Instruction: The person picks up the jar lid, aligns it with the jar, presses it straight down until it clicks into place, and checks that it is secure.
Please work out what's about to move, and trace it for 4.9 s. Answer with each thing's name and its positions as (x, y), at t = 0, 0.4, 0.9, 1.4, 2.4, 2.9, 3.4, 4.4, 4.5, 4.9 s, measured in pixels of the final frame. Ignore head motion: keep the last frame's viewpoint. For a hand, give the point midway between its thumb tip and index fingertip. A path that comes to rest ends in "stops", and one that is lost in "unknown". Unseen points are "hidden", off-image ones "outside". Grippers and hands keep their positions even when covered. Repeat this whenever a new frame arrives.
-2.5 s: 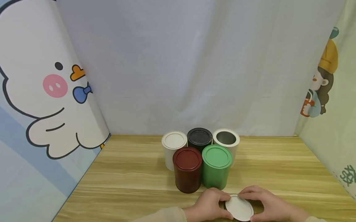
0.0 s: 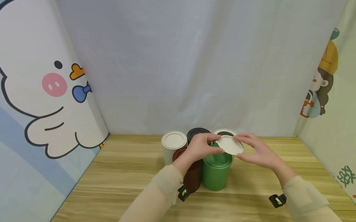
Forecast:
round white jar lid: (230, 145) (230, 137) (227, 137) stops
left hand: (218, 141) (218, 134) (215, 135) (214, 136) (214, 141) stops
right hand: (229, 145) (228, 136) (226, 136) (226, 136) (227, 135) (223, 137) stops

